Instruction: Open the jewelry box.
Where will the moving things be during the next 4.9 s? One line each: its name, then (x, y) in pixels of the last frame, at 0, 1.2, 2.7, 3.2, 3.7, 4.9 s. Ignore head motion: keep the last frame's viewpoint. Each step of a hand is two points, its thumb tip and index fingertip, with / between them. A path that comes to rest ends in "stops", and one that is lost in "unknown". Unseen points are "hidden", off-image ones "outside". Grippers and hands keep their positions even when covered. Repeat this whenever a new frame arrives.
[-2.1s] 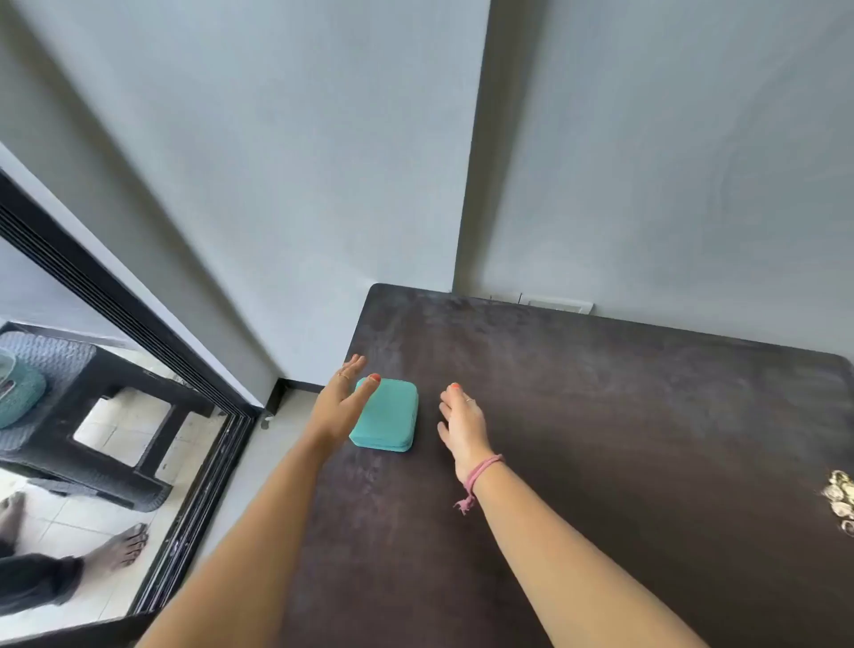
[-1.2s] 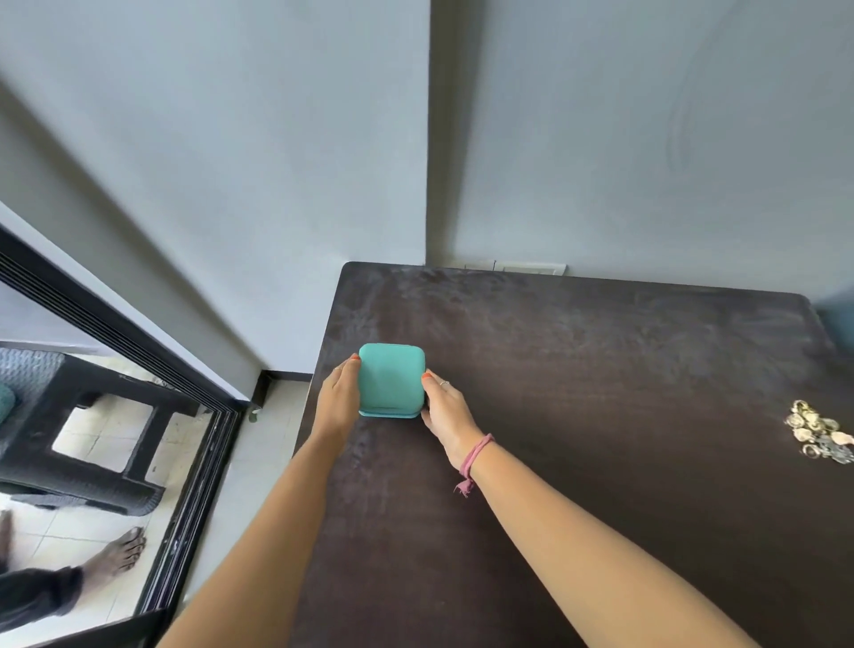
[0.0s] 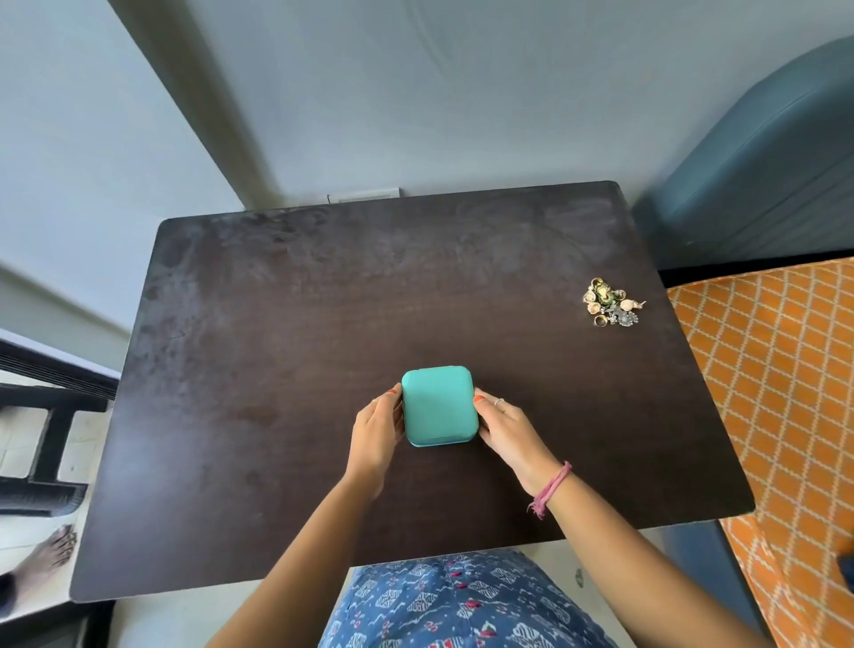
left hand: (397, 392)/(414, 387) (451, 440)/(453, 376) (432, 470)/(406, 453) (410, 454)/(402, 466) (403, 373)/(398, 370) (382, 430)/(393, 381)
right hand: (473, 397)/(466, 387) (468, 364)/(458, 369) (441, 425)/(445, 376) (445, 428)/(444, 379) (445, 428)/(444, 379) (466, 454)/(441, 373)

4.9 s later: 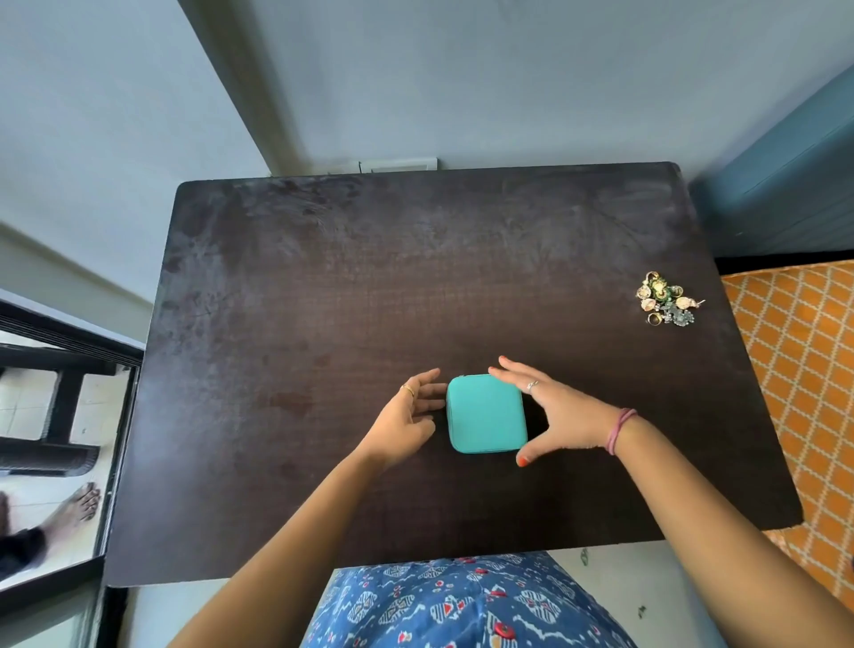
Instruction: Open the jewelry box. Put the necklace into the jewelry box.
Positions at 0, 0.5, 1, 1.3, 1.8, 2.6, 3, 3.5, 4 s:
teal jewelry box: (486, 413) (481, 408) (481, 385) (472, 382) stops
left hand: (425, 427)/(436, 375) (425, 420)/(436, 376) (426, 402)/(434, 369) (435, 387)/(450, 344) (432, 387)/(445, 343) (436, 375)/(429, 366) (427, 371)/(429, 362) (428, 371)/(430, 361) (401, 354)/(404, 341)
right hand: (518, 458)/(490, 371) (516, 435)/(493, 369) (510, 332)/(497, 345) (503, 333)/(495, 349) (505, 355)/(502, 347) (502, 397)/(500, 388) (497, 394)/(501, 386) (500, 389)/(507, 395) (503, 380)/(503, 384)

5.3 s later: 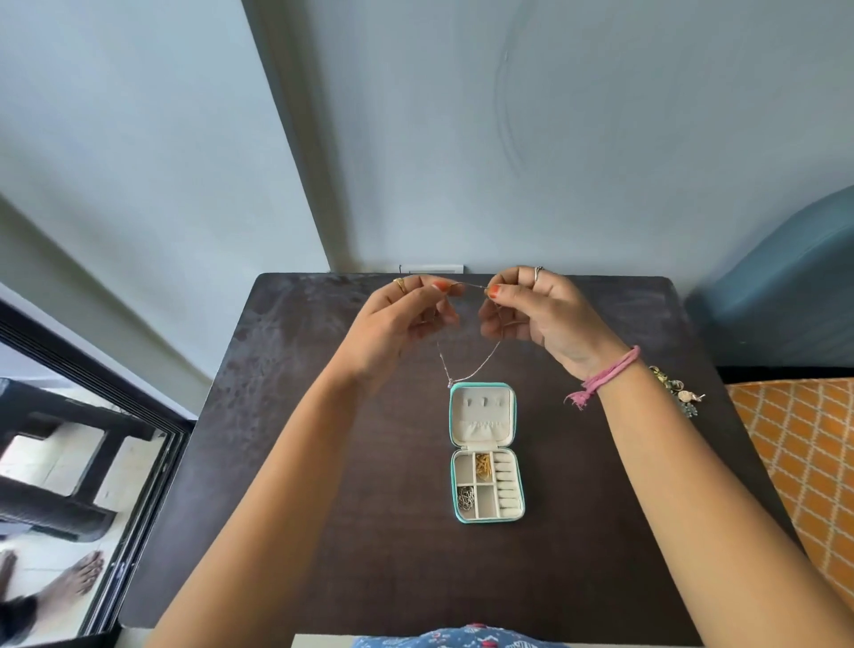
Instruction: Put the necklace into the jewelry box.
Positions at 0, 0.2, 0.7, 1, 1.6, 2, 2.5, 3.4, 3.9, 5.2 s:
thin silver pendant necklace: (474, 355) (455, 345) (461, 346) (461, 340) (485, 326) (541, 305) (551, 287) (586, 401) (587, 456) (580, 465)
left hand: (442, 291)/(463, 293) (434, 290)/(457, 253) (458, 294)/(479, 235) (465, 282)/(502, 226) (494, 246)/(495, 186) (505, 298)/(514, 267) (522, 330)/(532, 336) (581, 489)/(582, 488) (579, 544)/(579, 544) (562, 543)/(567, 551)
right hand: (492, 291)/(489, 296) (497, 288)/(497, 292) (485, 321)/(480, 324) (467, 310)/(461, 269) (491, 274)/(481, 254) (525, 250)/(516, 240) (555, 247)/(553, 231) (562, 336)/(555, 331) (559, 393)/(553, 392) (538, 409)/(533, 406)

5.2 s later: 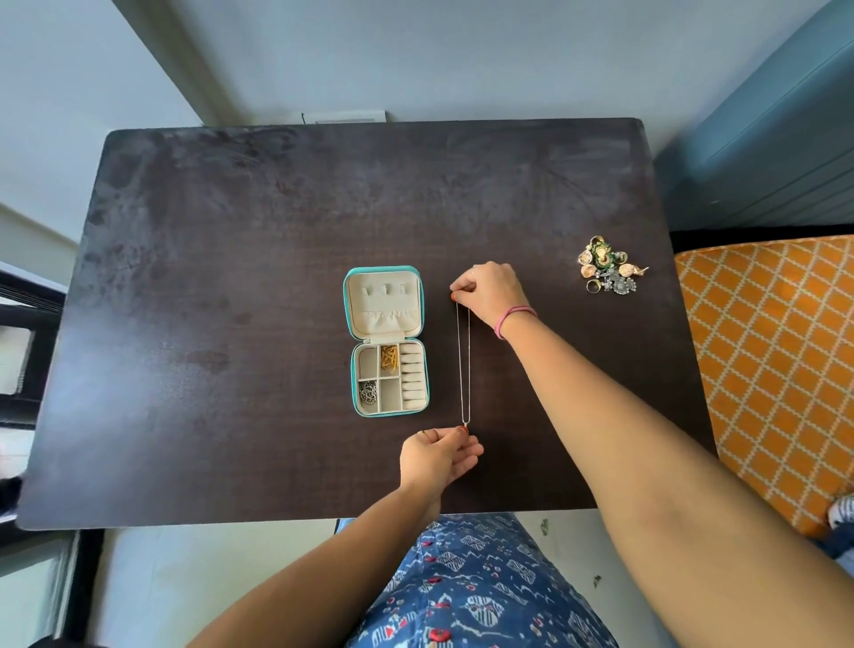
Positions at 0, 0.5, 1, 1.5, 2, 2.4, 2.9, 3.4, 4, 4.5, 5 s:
gold chain necklace: (390, 357) (390, 357) (390, 357) (383, 361) (376, 365) (369, 369) (259, 296) (268, 237) (208, 251) (209, 186) (304, 173)
left hand: (465, 430)/(469, 436) (475, 429)/(474, 443) (434, 436)/(430, 451) (346, 400)/(347, 410) (314, 405)/(315, 414) (293, 379)/(293, 390) (269, 279)/(299, 217) (257, 261)/(285, 238) (192, 91)/(188, 129) (213, 139)/(208, 127) (311, 197)/(305, 188)
right hand: (455, 292)/(451, 288) (454, 292)/(457, 286) (456, 292)/(448, 288) (385, 354)/(385, 360) (392, 370)/(397, 368) (370, 363)/(372, 362) (261, 207)/(254, 208) (243, 75)/(248, 75) (274, 155)/(271, 170) (319, 106)/(305, 125) (341, 32)/(337, 41)

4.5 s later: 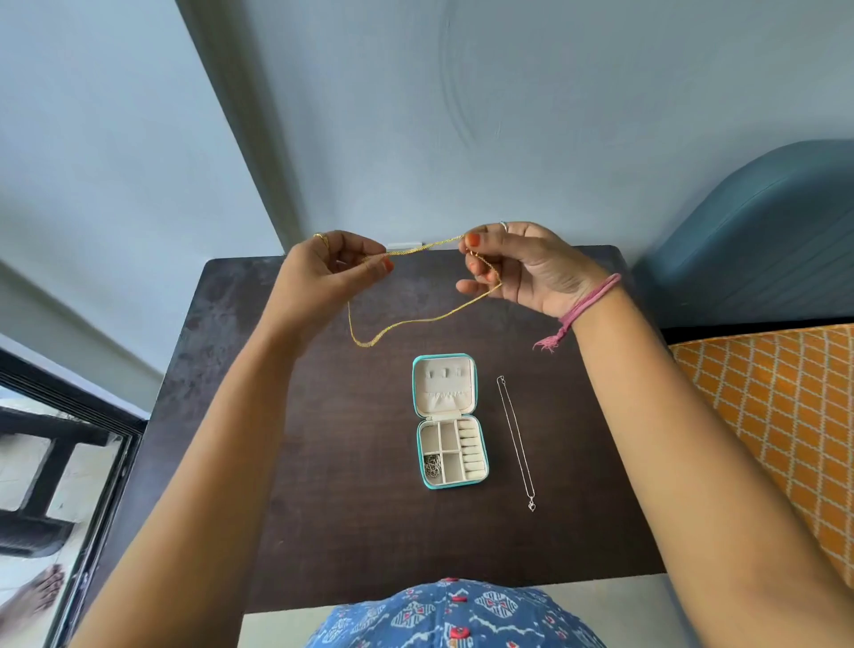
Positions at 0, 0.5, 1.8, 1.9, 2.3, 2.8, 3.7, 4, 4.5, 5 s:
gold chain necklace: (414, 287) (482, 279) (602, 412) (600, 412) (595, 414) (600, 410) (514, 424) stops
silver beaded chain necklace: (432, 466) (432, 466) (432, 466) (432, 466) (432, 466) (432, 466) (432, 466) (432, 466) (431, 466) (424, 407)
left hand: (389, 264)/(384, 257) (424, 298)/(419, 293) (579, 499)/(578, 501) (578, 504)/(574, 507) (566, 514)/(557, 518) (564, 508)/(556, 518) (414, 465)/(406, 478) (368, 450)/(359, 464) (358, 451)/(346, 464) (413, 400)/(443, 389)
right hand: (464, 245)/(459, 255) (506, 214)/(509, 219) (534, 372)/(530, 372) (530, 377)/(527, 376) (526, 387)/(523, 382) (525, 386)/(521, 382) (444, 438)/(441, 442) (425, 459)/(427, 454) (437, 455)/(434, 466) (436, 385)/(431, 385)

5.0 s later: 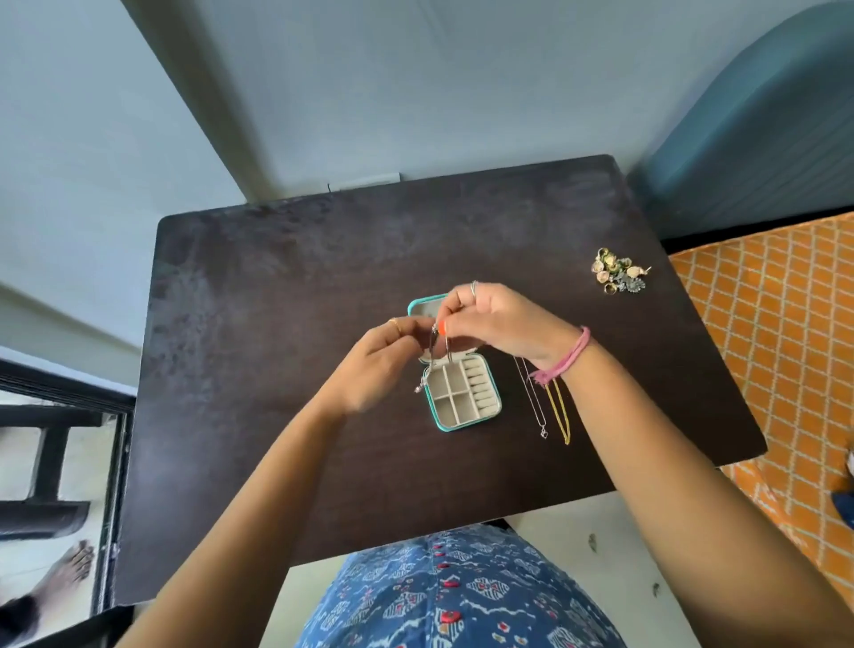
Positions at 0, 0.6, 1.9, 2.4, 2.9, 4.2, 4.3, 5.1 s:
silver beaded chain necklace: (432, 354) (435, 249) (444, 203) (431, 211) (462, 197) (485, 170) (484, 167) (525, 186)
left hand: (419, 348)/(451, 332) (414, 247)/(467, 238) (441, 211)/(447, 217) (422, 218)/(443, 199) (441, 238)/(454, 215) (437, 290)/(425, 243) (445, 300)/(424, 242) (517, 212)/(489, 176)
right hand: (443, 329)/(438, 330) (465, 183)/(461, 183) (468, 185)/(458, 187) (459, 209)/(452, 198) (510, 169)/(494, 181) (602, 60)/(571, 37) (585, 56)/(552, 31) (530, 53)/(485, 105)

